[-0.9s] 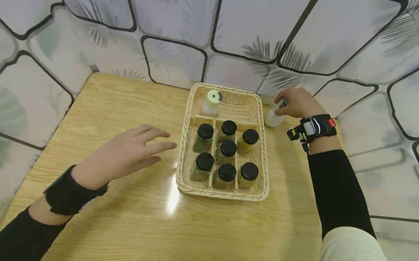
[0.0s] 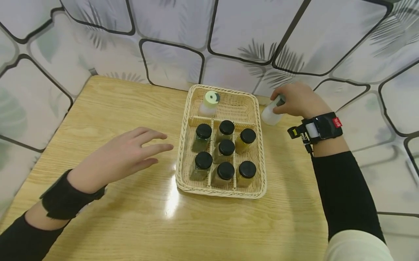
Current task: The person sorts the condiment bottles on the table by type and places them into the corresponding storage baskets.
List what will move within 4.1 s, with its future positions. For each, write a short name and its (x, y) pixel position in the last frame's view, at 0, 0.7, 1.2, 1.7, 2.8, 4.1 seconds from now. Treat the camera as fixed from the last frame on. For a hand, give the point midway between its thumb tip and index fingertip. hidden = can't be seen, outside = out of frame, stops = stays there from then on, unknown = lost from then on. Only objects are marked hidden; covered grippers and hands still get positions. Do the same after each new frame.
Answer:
white condiment bottle with gray-green cap: (272, 112) (271, 108) (264, 107) (253, 105) (241, 107) (235, 111)
right hand: (271, 105) (271, 102) (263, 101) (252, 99) (239, 103) (232, 109)

